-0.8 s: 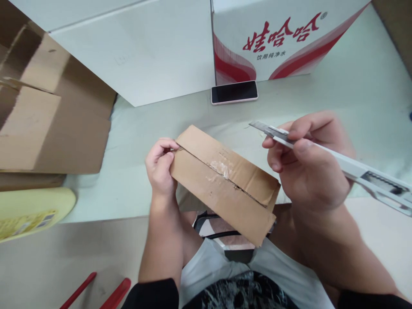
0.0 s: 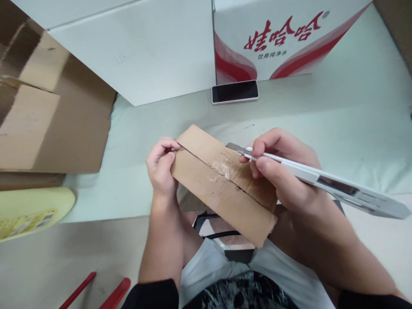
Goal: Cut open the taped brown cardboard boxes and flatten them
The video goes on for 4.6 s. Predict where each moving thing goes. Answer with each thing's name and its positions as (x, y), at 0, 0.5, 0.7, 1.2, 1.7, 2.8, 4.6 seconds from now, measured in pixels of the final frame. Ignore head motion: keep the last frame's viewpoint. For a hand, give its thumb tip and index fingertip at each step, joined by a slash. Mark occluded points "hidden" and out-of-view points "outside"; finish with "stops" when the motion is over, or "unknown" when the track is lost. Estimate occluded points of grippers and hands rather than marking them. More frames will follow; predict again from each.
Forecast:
small brown cardboard box: (225, 183) (225, 183) (225, 183) (225, 182) (224, 182) (223, 182) (239, 196)
white utility knife: (312, 178) (309, 177) (309, 177) (308, 177) (307, 177) (307, 176) (315, 189)
left hand: (174, 156)/(178, 152) (174, 156)/(177, 153) (174, 156)/(177, 152) (174, 156)/(177, 153) (174, 156)/(178, 152) (173, 153)/(178, 151) (194, 167)/(198, 163)
right hand: (251, 159)/(251, 161) (249, 161)/(251, 162) (250, 161)/(250, 163) (248, 163)/(250, 164) (248, 162)/(249, 163) (248, 162)/(251, 167) (262, 179)/(263, 183)

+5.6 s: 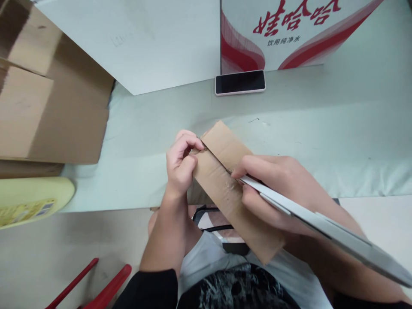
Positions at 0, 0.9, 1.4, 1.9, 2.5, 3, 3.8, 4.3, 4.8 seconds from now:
small brown cardboard box: (238, 187) (241, 187) (243, 187) (232, 183) (230, 175) (216, 155) (214, 151) (216, 150) (211, 143)
white utility knife: (309, 220) (334, 196) (337, 190) (368, 132) (249, 135) stops
left hand: (197, 158)/(200, 155) (197, 154)/(202, 151) (200, 149)/(207, 146) (174, 143)/(179, 154) (170, 142)/(175, 153) (137, 140)/(153, 156) (159, 161)/(177, 156) (166, 174)/(178, 157) (159, 171)/(133, 138)
right hand: (250, 189)/(244, 189) (269, 198)/(287, 210) (275, 183)/(276, 196) (381, 101)/(345, 111) (261, 138)/(254, 112) (266, 160)/(250, 147) (267, 184)/(236, 167) (308, 188)/(262, 160) unknown

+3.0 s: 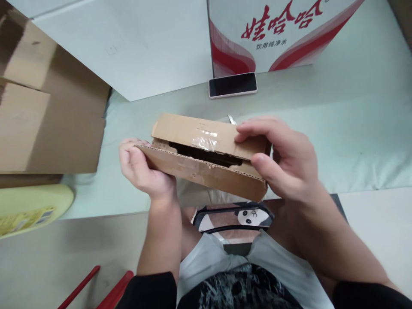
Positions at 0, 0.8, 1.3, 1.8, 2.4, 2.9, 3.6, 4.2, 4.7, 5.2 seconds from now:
small brown cardboard box: (207, 156) (206, 152) (208, 151) (204, 145) (207, 144) (188, 109) (202, 117) (202, 110) (195, 107) (206, 106)
left hand: (132, 145)/(148, 160) (154, 164)/(172, 159) (161, 176)/(173, 160) (153, 174)/(128, 143) (160, 172)/(138, 123) (118, 136)/(138, 123) (131, 130)/(149, 129) (128, 132)/(148, 125) (130, 133)/(150, 124) (133, 132)/(153, 124)
right hand: (253, 159)/(238, 147) (255, 182)/(229, 167) (292, 184)/(252, 159) unknown

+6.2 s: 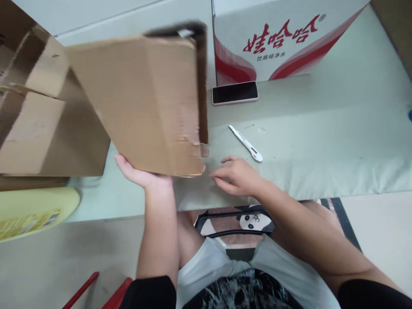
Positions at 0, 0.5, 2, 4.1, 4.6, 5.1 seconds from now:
small brown cardboard box: (151, 103) (202, 134) (223, 163) outside hidden hidden
small brown cardboard box: (53, 136) (53, 136) (53, 136) (53, 136) (53, 136) (94, 142)
left hand: (114, 151)/(132, 132) (148, 137)/(162, 133) (143, 157)/(156, 139) (146, 144)/(146, 159) (125, 150)/(131, 167) (170, 161)/(160, 178)
right hand: (218, 176)/(212, 181) (278, 124)/(276, 124) (267, 139)/(256, 131) (277, 84)/(267, 72) (8, 164)/(9, 167) (59, 130)/(68, 140)

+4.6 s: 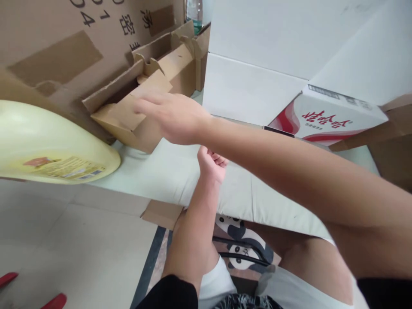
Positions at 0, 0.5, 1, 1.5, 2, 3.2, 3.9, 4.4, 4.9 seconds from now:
small brown cardboard box: (127, 112) (160, 119) (296, 143) (284, 185) (260, 182) (237, 178) (237, 186) stops
left hand: (213, 138)/(212, 153) (256, 161)/(247, 171) (314, 230)/(301, 236) (254, 137)/(250, 132) (265, 142)/(254, 152) (247, 146)/(243, 139) (252, 149)/(248, 142) stops
right hand: (164, 111)/(136, 110) (190, 104)/(186, 112) (346, 146)/(337, 154) (354, 180)/(341, 193) (375, 197)/(342, 176) (323, 184)/(288, 172) (289, 187)/(273, 179) stops

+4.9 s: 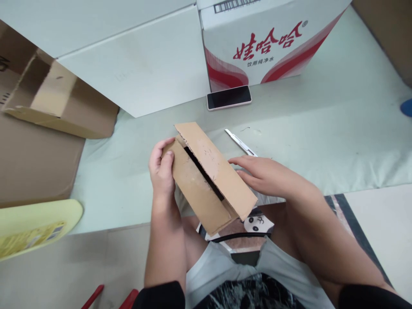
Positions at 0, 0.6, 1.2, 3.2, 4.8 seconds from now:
small brown cardboard box: (208, 179) (212, 178) (213, 178) (227, 137) (209, 147)
right hand: (237, 171)/(226, 166) (232, 170)/(222, 168) (230, 171)/(222, 168) (253, 165)/(236, 150) (246, 149)/(239, 152)

